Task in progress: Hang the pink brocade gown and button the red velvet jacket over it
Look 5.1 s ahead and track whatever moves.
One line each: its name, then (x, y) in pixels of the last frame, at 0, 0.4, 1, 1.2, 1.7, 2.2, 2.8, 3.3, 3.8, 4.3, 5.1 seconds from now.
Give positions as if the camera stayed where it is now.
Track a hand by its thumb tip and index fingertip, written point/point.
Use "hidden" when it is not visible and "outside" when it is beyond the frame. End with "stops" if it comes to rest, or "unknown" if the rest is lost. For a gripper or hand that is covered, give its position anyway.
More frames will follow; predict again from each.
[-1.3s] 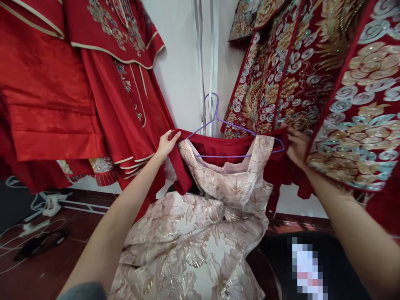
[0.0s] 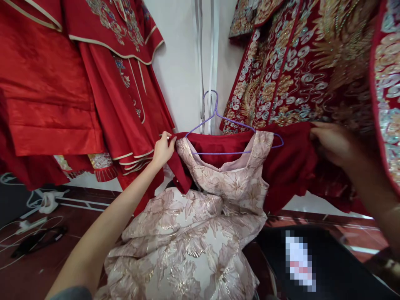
red velvet jacket: (231, 147) (222, 147) (227, 165) (225, 166) (223, 171) (224, 170) (223, 170) (224, 170) (225, 167) stops
left hand: (175, 139)/(174, 138) (193, 141)/(191, 139) (213, 151)/(210, 146) (210, 157)/(208, 148) (216, 158)/(213, 153) (220, 153)/(219, 149) (217, 152)/(220, 150) (219, 153)/(221, 151) (217, 152)/(218, 153) (211, 169)/(214, 163) (203, 170)/(200, 161)

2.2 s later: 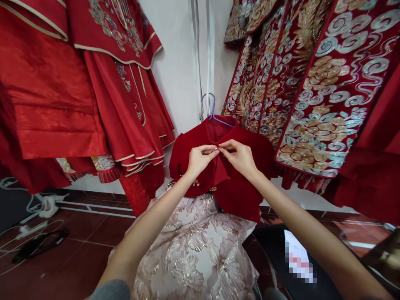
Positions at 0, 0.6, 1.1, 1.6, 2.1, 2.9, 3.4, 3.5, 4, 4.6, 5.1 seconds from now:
left hand: (219, 151)/(217, 148) (216, 151)/(218, 148) (218, 151)/(220, 149) (216, 150)/(217, 152) (211, 166)/(213, 161) (203, 168)/(199, 160) (202, 164)/(200, 161) (201, 163)/(200, 161) (200, 163)/(199, 160) (199, 163)/(200, 161) (194, 184)/(198, 182)
right hand: (222, 149)/(219, 147) (219, 149)/(219, 146) (218, 149)/(221, 143) (229, 173)/(233, 162) (206, 181)/(206, 172) (204, 163)/(203, 160) (204, 161)/(202, 159) (204, 161)/(202, 158) (205, 162)/(203, 159) (204, 160)/(201, 158) (216, 186)/(214, 182)

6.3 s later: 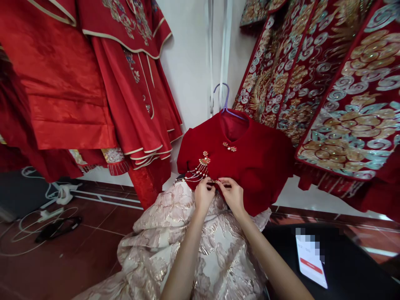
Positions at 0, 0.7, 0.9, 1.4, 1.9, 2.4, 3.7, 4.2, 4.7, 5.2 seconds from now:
red velvet jacket: (235, 162) (235, 161) (235, 161) (235, 161) (235, 162) (235, 162) (238, 161) (239, 161) (246, 161) (250, 162)
left hand: (212, 187)/(214, 180) (210, 183)/(212, 181) (208, 184)/(209, 180) (208, 184)/(210, 180) (211, 183)/(211, 181) (211, 182)/(211, 182) (208, 157)/(210, 158) (221, 152)/(221, 151) (231, 150)/(232, 146) (233, 149)/(231, 147)
right hand: (220, 181)/(219, 180) (217, 180)/(216, 179) (218, 181)/(216, 179) (220, 185)/(219, 180) (218, 186)/(217, 181) (217, 188)/(217, 182) (228, 186)/(229, 183) (225, 190)/(232, 190) (238, 189)/(248, 192) (247, 189)/(257, 192)

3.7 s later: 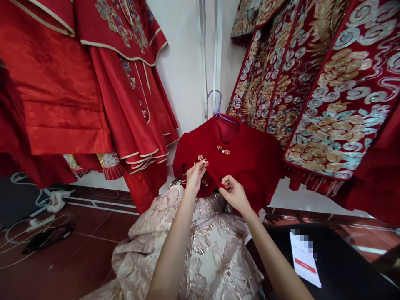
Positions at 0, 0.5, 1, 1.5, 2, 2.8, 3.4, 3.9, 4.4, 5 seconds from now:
pink brocade gown: (199, 242) (199, 242) (199, 242) (199, 242) (199, 242) (199, 242) (199, 242) (205, 223) (207, 219) (201, 226)
red velvet jacket: (229, 164) (228, 165) (233, 164) (236, 165) (238, 162) (232, 139) (233, 136) (232, 136) (193, 175) (193, 175)
left hand: (203, 161)/(205, 161) (215, 155)/(215, 155) (224, 153)/(225, 150) (226, 152)/(225, 151) (226, 150)/(226, 151) (199, 143)/(201, 146) (199, 139)/(198, 142) (199, 139)/(198, 141) (192, 134)/(187, 142) (176, 156)/(178, 157)
right hand: (222, 189)/(223, 185) (219, 192)/(226, 193) (231, 191)/(241, 194) (240, 191)/(249, 194) (227, 185)/(228, 181) (239, 146)/(256, 138) (247, 145)/(264, 131) (250, 130)/(268, 128) (257, 137)/(265, 139) (266, 171)/(261, 174)

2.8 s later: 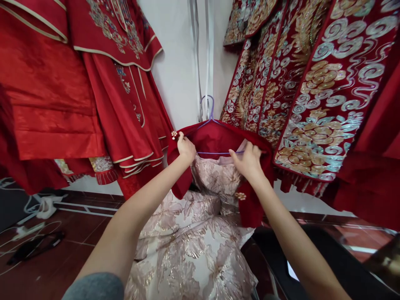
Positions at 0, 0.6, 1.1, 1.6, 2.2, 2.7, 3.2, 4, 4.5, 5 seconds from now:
red velvet jacket: (222, 143) (221, 141) (220, 141) (182, 179) stops
left hand: (194, 146)/(195, 149) (193, 143)/(193, 146) (193, 142)/(192, 144) (186, 138)/(181, 145) (171, 160)/(173, 161) (185, 150)/(190, 158) unknown
right hand: (231, 150)/(248, 142) (239, 148)/(255, 134) (242, 133)/(260, 132) (249, 140)/(256, 142) (258, 174)/(253, 177) unknown

